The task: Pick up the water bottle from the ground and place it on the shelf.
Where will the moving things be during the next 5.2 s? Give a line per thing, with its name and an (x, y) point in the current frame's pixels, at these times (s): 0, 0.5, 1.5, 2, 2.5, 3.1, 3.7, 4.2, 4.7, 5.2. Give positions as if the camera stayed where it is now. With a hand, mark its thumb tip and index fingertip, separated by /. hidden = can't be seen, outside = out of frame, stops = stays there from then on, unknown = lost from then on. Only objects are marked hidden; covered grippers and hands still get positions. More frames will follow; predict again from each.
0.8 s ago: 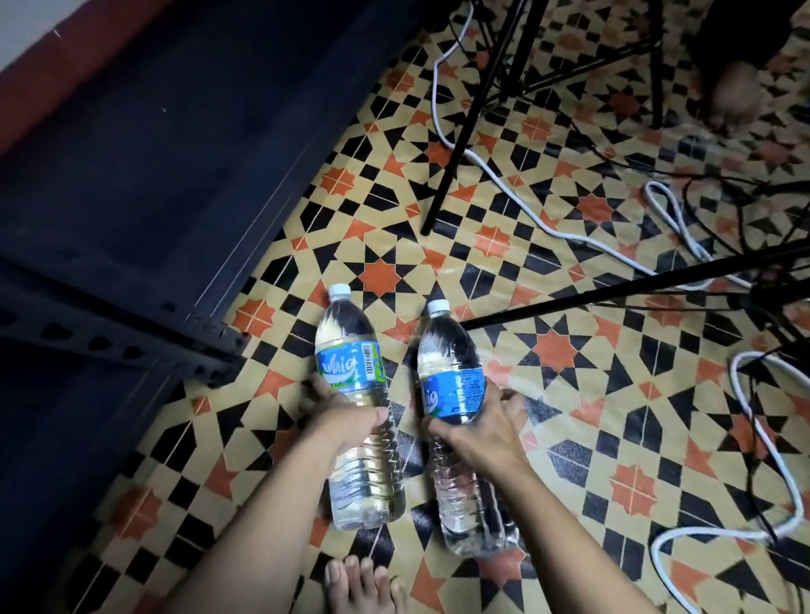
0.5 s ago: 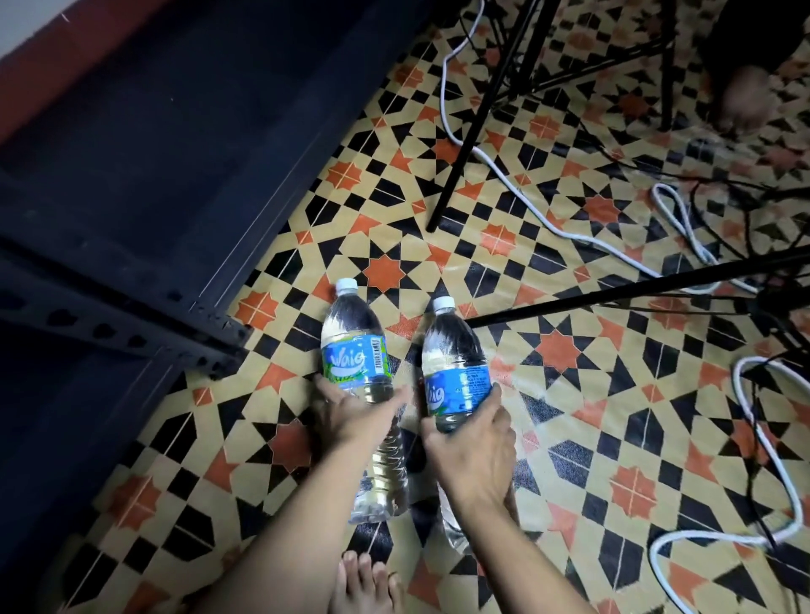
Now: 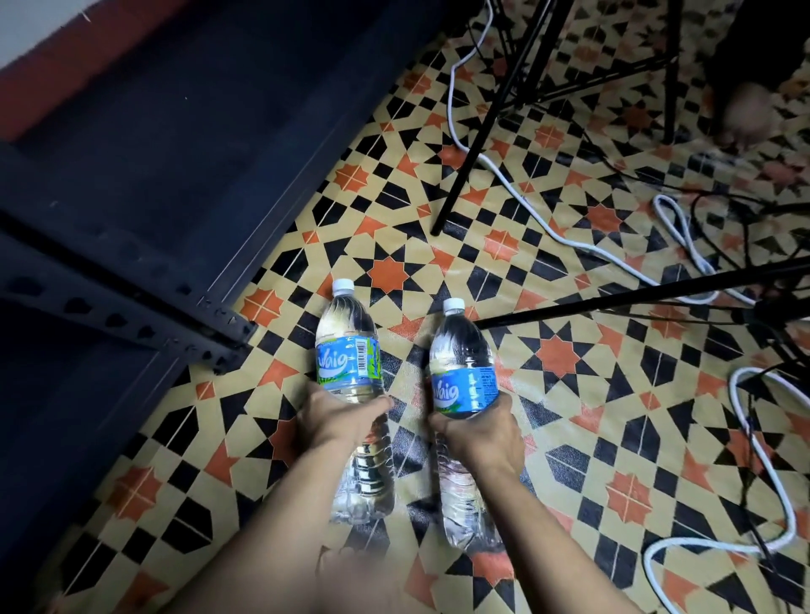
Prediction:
clear water bottle with blue label: (353, 403) (278, 415) hidden hidden hidden hidden hidden hidden hidden hidden
clear water bottle with blue label: (467, 422) (452, 438) hidden hidden hidden hidden hidden hidden hidden hidden
left hand: (391, 400)/(339, 396) (332, 425)/(250, 405) unknown
right hand: (433, 414)/(485, 404) (416, 430)/(466, 416) unknown

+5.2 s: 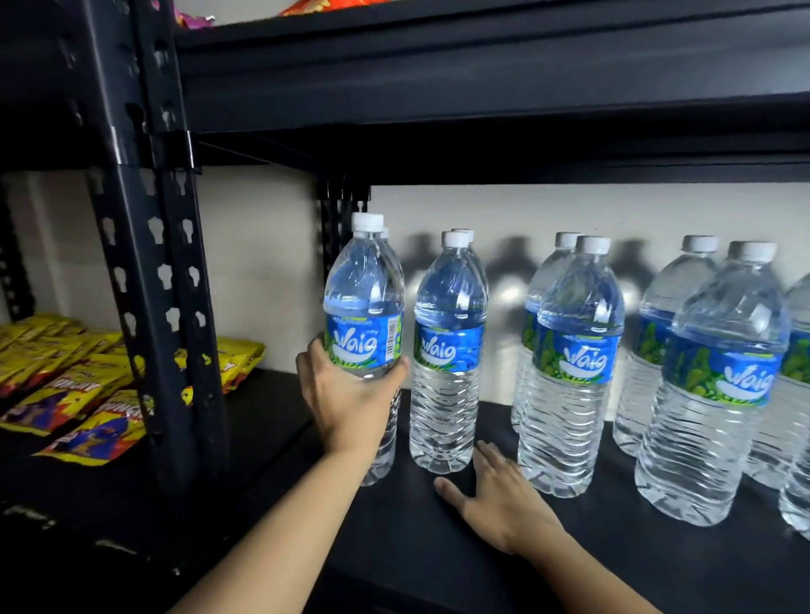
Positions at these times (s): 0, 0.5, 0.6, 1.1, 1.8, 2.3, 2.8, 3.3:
left hand: (406, 359)/(342, 341) (400, 350)/(348, 336) (400, 351)/(345, 334) (396, 409)/(352, 380) (395, 423)/(354, 395) (389, 435)/(353, 403) (387, 430)/(348, 400) (382, 437)/(353, 402)

